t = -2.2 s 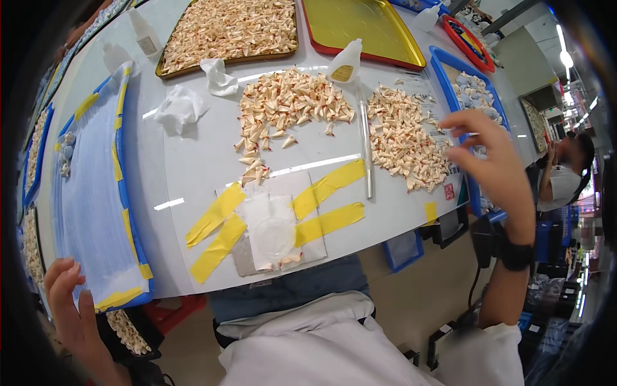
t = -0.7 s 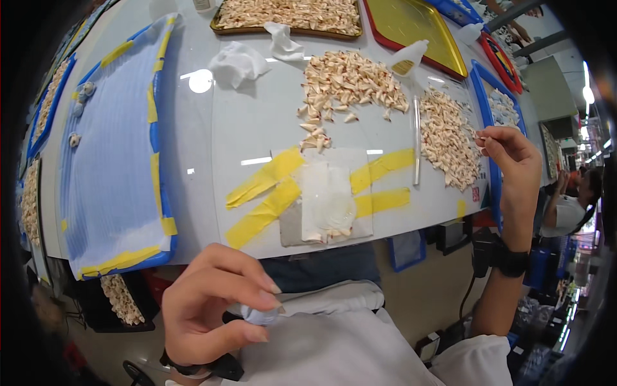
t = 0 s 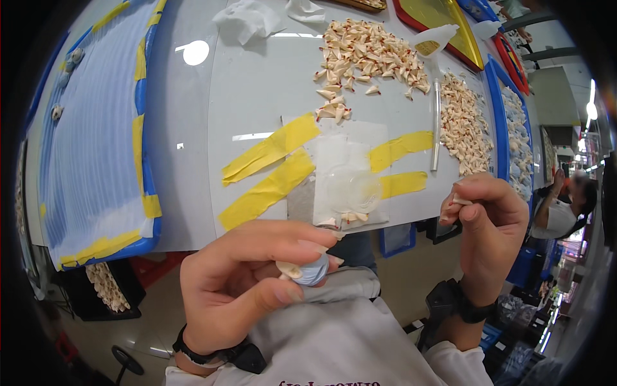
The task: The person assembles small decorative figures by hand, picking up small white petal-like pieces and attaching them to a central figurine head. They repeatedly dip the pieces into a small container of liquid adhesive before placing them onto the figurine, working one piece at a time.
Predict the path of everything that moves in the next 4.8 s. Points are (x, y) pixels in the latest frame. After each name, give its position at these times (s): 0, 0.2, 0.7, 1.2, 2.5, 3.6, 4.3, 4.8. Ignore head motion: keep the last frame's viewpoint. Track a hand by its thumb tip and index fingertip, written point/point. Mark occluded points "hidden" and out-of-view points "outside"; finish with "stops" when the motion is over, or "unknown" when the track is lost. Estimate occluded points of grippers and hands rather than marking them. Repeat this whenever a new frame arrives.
blue-haired figurine head: (304, 269) (289, 269) (285, 285) (311, 276) (283, 268) (267, 270) (299, 268) (308, 281)
cream petal-shaped ear piece with red tip: (461, 201) (440, 187) (377, 195) (419, 241) (290, 284) (243, 268) (272, 265) (283, 281)
cream petal-shaped ear piece with red tip: (372, 90) (372, 90) (372, 90) (372, 90) (372, 90) (446, 169) (367, 195) (327, 287)
left hand: (317, 307)/(296, 241) (316, 308)/(285, 244) (311, 310)/(280, 259) (325, 304)/(310, 248) (326, 313)/(262, 243) (301, 308)/(248, 231) (319, 317)/(289, 254) (331, 334)/(291, 244)
right hand: (459, 208)/(462, 188) (445, 189)/(451, 172) (385, 198)/(402, 179) (395, 258)/(435, 226) (401, 100)/(400, 82) (468, 159)/(470, 145) (408, 196)/(407, 188) (340, 284)/(358, 282)

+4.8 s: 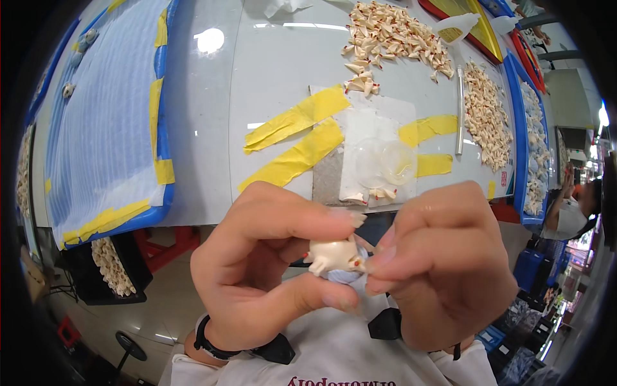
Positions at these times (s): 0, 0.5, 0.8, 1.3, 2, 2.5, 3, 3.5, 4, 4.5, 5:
blue-haired figurine head: (335, 259) (370, 263) (548, 163) hidden hidden hidden hidden hidden hidden hidden hidden
blue-haired figurine head: (68, 91) (68, 91) (68, 91) (68, 91) (66, 111) (254, 271) (318, 241) (352, 258) (356, 254) (368, 293) (316, 254)
cream petal-shaped ear piece with red tip: hidden hidden hidden hidden hidden (459, 160) (403, 161) (462, 242) (417, 290) (390, 298) (338, 260)
left hand: (362, 318)/(320, 216) (372, 280)/(369, 247) (318, 285)/(270, 243) (72, 215)/(64, 182) (63, 115)/(61, 100) (284, 308)/(225, 245) (361, 281)/(321, 208) (370, 291)/(362, 220) (379, 294)/(366, 222) (381, 302)/(378, 259) (345, 282)/(318, 222)
right hand: (372, 262)/(396, 257) (369, 308)/(397, 219) (548, 170)/(547, 154) (525, 152)/(528, 134) (532, 144)/(533, 140) (467, 163)/(477, 149) (418, 155)/(425, 144) (449, 247)/(479, 226) (409, 284)/(440, 264) (393, 256)/(409, 269) (464, 97)/(467, 81)

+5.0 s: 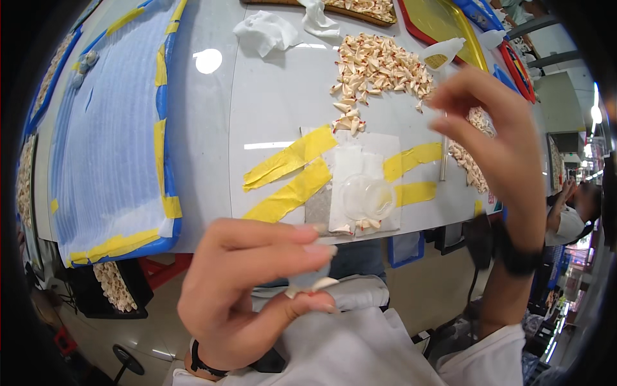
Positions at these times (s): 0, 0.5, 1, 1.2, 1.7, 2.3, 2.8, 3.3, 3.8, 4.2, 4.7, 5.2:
blue-haired figurine head: (307, 278) (299, 284) (303, 293) (311, 288) (331, 275) (337, 287) (526, 175) hidden hidden hidden hidden hidden
blue-haired figurine head: hidden hidden hidden hidden hidden hidden hidden hidden (89, 62) hidden (313, 288) (308, 272)
cream petal-shaped ear piece with red tip: (325, 284) (316, 291) (283, 295) (300, 287) (349, 263) hidden hidden hidden hidden hidden hidden hidden
cream petal-shaped ear piece with red tip: (419, 107) (413, 101) (399, 193) (390, 198) (375, 283) (359, 285) hidden hidden hidden hidden hidden hidden
cream petal-shaped ear piece with red tip: hidden hidden hidden hidden hidden hidden hidden hidden hidden hidden (509, 164) (397, 198)
left hand: (332, 302)/(307, 252) (322, 309)/(295, 259) (330, 322)/(297, 276) (330, 325)/(300, 285) (358, 321)/(315, 236) (354, 298)/(344, 273) (193, 280)/(163, 239) (33, 166)/(36, 148) (93, 66)/(94, 55) unknown
right hand: (443, 127)/(446, 111) (426, 96)/(427, 89) (421, 195)/(426, 184) (415, 199)/(415, 193) (371, 288)/(401, 267) (354, 327)/(376, 259) (530, 181)/(529, 166) (485, 160)/(487, 152) (499, 155)/(502, 155) (514, 156)/(511, 147) (514, 164)/(512, 160) (419, 195)/(425, 184)

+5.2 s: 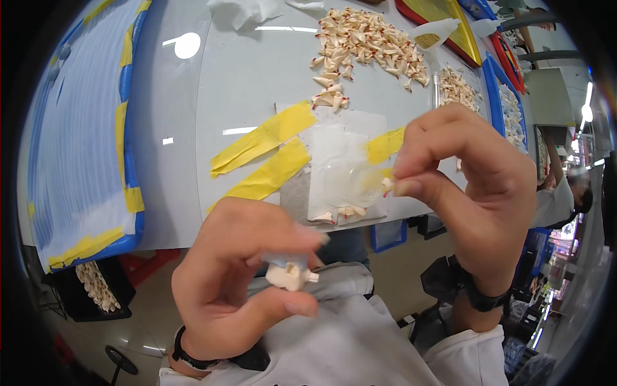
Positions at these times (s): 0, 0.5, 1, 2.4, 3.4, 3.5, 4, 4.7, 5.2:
blue-haired figurine head: (288, 271) (308, 263) (338, 277) (295, 273) (269, 292) (261, 293) (296, 293) (322, 276) (316, 280)
cream petal-shaped ear piece with red tip: (388, 184) (371, 182) (376, 309) (306, 292) (275, 309) (264, 312) (282, 310) (293, 275) (289, 287)
cream petal-shaped ear piece with red tip: hidden hidden hidden hidden (389, 83) (390, 99) (391, 182) (388, 244) (338, 279)
left hand: (336, 311)/(293, 238) (331, 317)/(298, 234) (345, 314)/(336, 250) (314, 295)/(295, 252) (290, 305)/(263, 270) (283, 313)/(244, 272) (324, 326)/(287, 301) (362, 325)/(297, 226) (336, 336)/(284, 253)
right hand: (412, 181)/(420, 169) (398, 176)/(401, 154) (365, 316)/(410, 289) (389, 75)/(390, 65) (412, 93)/(405, 82) (469, 121)/(465, 100) (409, 190)/(416, 175) (382, 254)/(411, 234) (339, 297)/(362, 283)

